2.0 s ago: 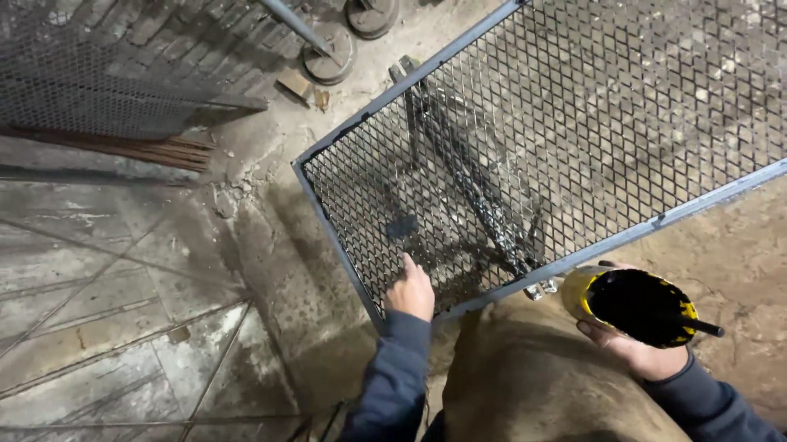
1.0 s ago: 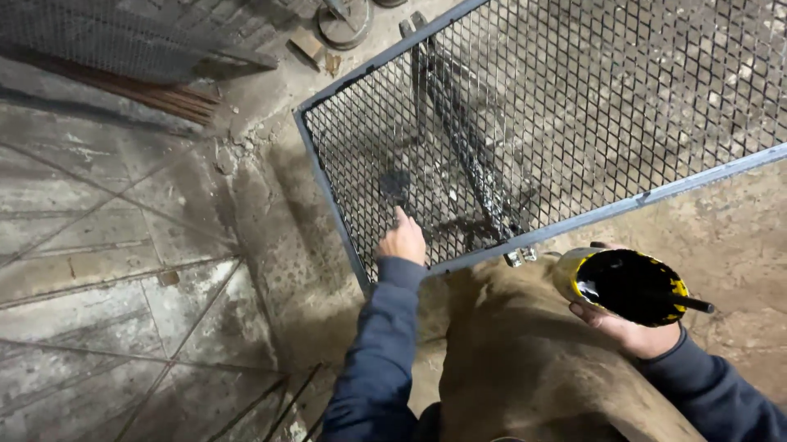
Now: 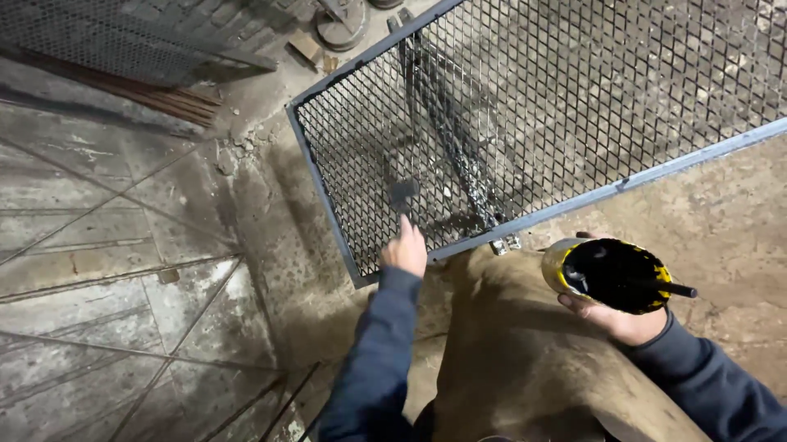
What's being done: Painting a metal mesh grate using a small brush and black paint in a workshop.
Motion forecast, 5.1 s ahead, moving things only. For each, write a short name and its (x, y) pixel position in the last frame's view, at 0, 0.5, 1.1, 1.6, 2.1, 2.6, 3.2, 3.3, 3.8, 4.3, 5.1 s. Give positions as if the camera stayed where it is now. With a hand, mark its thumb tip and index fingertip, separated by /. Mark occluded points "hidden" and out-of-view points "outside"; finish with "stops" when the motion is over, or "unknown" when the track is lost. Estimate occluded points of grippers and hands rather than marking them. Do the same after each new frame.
small black paint roller: (402, 196) (417, 222) (393, 163) (405, 184) (394, 146) (383, 114) (378, 91) (377, 99) (376, 91) (382, 114) (381, 109)
yellow can of black paint with a brush handle sticking out: (607, 274) (630, 275) (640, 281) (619, 259) (614, 250) (595, 236) (596, 238) (600, 238) (595, 239) (601, 236) (597, 231)
left hand: (417, 233)/(403, 217) (434, 257)/(420, 245) (412, 192)/(397, 183) (421, 215)/(406, 201) (411, 173)/(394, 161) (394, 145)/(379, 134) (387, 113)/(375, 106) (388, 118)/(374, 111) (387, 121)/(374, 111) (393, 137)/(379, 130) (394, 138)/(380, 125)
right hand: (565, 305)/(573, 266) (589, 311)/(591, 279) (606, 312)/(612, 255) (577, 289)/(588, 249) (567, 273)/(588, 227) (557, 263)/(564, 228) (550, 260)/(569, 220) (550, 259)/(571, 217) (547, 264)/(567, 219) (554, 258)/(580, 208) (553, 259)/(566, 218)

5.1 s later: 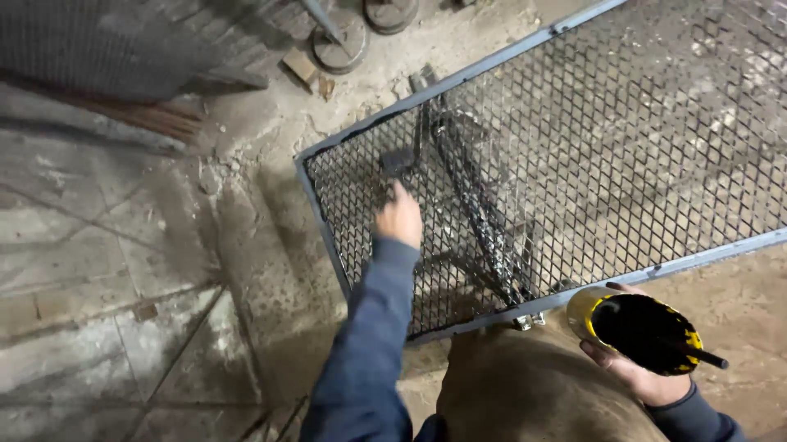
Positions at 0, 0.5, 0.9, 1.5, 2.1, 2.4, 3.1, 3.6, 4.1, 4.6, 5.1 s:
small black paint roller: (395, 166) (400, 119) (396, 121) (410, 155) (427, 217) (453, 288) (450, 287) (442, 296) (490, 287) (510, 279) (497, 283)
yellow can of black paint with a brush handle sticking out: (636, 329) (643, 326) (671, 331) (689, 334) (704, 338) (713, 339) (733, 351) (745, 381) (688, 401) (670, 418) (692, 389)
left hand: (408, 196)/(393, 181) (414, 152)/(401, 142) (413, 151)/(400, 146) (428, 190)/(411, 178) (449, 254)/(430, 240) (470, 326)/(448, 302) (473, 326)/(448, 307) (416, 332)/(420, 313) (437, 320)/(462, 297) (458, 311)/(482, 291) (459, 324)/(476, 299)
right hand: (587, 351)/(602, 311) (599, 350)/(609, 315) (620, 351)/(646, 298) (641, 357)/(652, 320) (658, 365)/(669, 317) (667, 369)/(674, 326) (693, 388)/(691, 345) (712, 417)/(707, 356) (640, 422)/(662, 372) (619, 431)/(649, 383) (647, 410)/(666, 359)

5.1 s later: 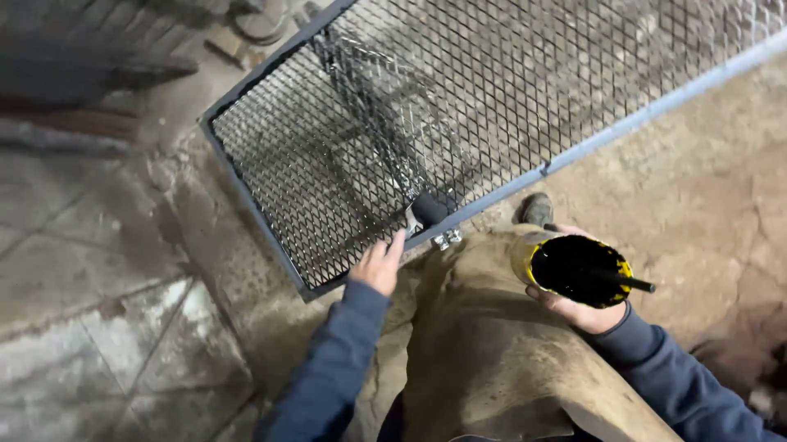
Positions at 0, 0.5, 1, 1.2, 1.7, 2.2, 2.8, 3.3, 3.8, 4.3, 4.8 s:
small black paint roller: (419, 215) (413, 186) (401, 164) (425, 220) (403, 228) (388, 189) (366, 156) (362, 116) (384, 136) (395, 159) (365, 113)
yellow can of black paint with a brush handle sticking out: (573, 268) (650, 214) (664, 197) (648, 183) (627, 182) (620, 183) (612, 176) (604, 174) (596, 176) (630, 148) (633, 139)
left hand: (389, 260)/(401, 233) (432, 233)/(414, 208) (427, 213)/(400, 192) (448, 264)/(423, 243) (422, 270)/(403, 247) (413, 228)/(387, 208) (393, 194)/(367, 176) (384, 157)/(364, 140) (414, 176)/(392, 164) (421, 186)/(399, 176) (385, 139)/(367, 125)
right hand: (538, 296)/(550, 245) (627, 255)/(616, 206) (640, 241)/(624, 208) (623, 234)/(611, 205) (604, 228)/(589, 182) (594, 226)/(582, 186) (578, 217)/(574, 180) (570, 215)/(568, 174) (567, 222)/(565, 195) (604, 192)/(592, 154) (595, 180)/(594, 133)

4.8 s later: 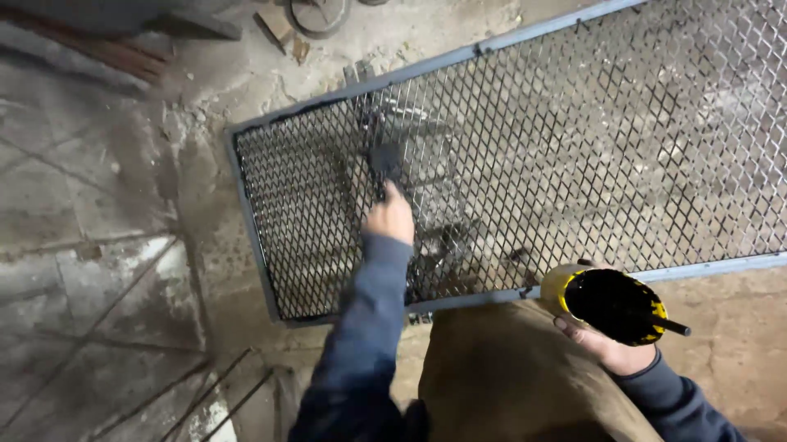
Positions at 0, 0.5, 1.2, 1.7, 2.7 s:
small black paint roller: (384, 165) (372, 109) (368, 114) (356, 111) (315, 126)
yellow can of black paint with a brush handle sticking out: (605, 303) (598, 298) (598, 292) (597, 295) (579, 297)
left hand: (394, 195)/(382, 174) (378, 136)/(370, 131) (370, 141)/(369, 146) (355, 139)/(351, 138) (277, 136)/(286, 125)
right hand: (562, 324)/(575, 283) (555, 321)/(569, 280) (557, 319)/(570, 275) (559, 322)/(563, 284) (542, 320)/(553, 274)

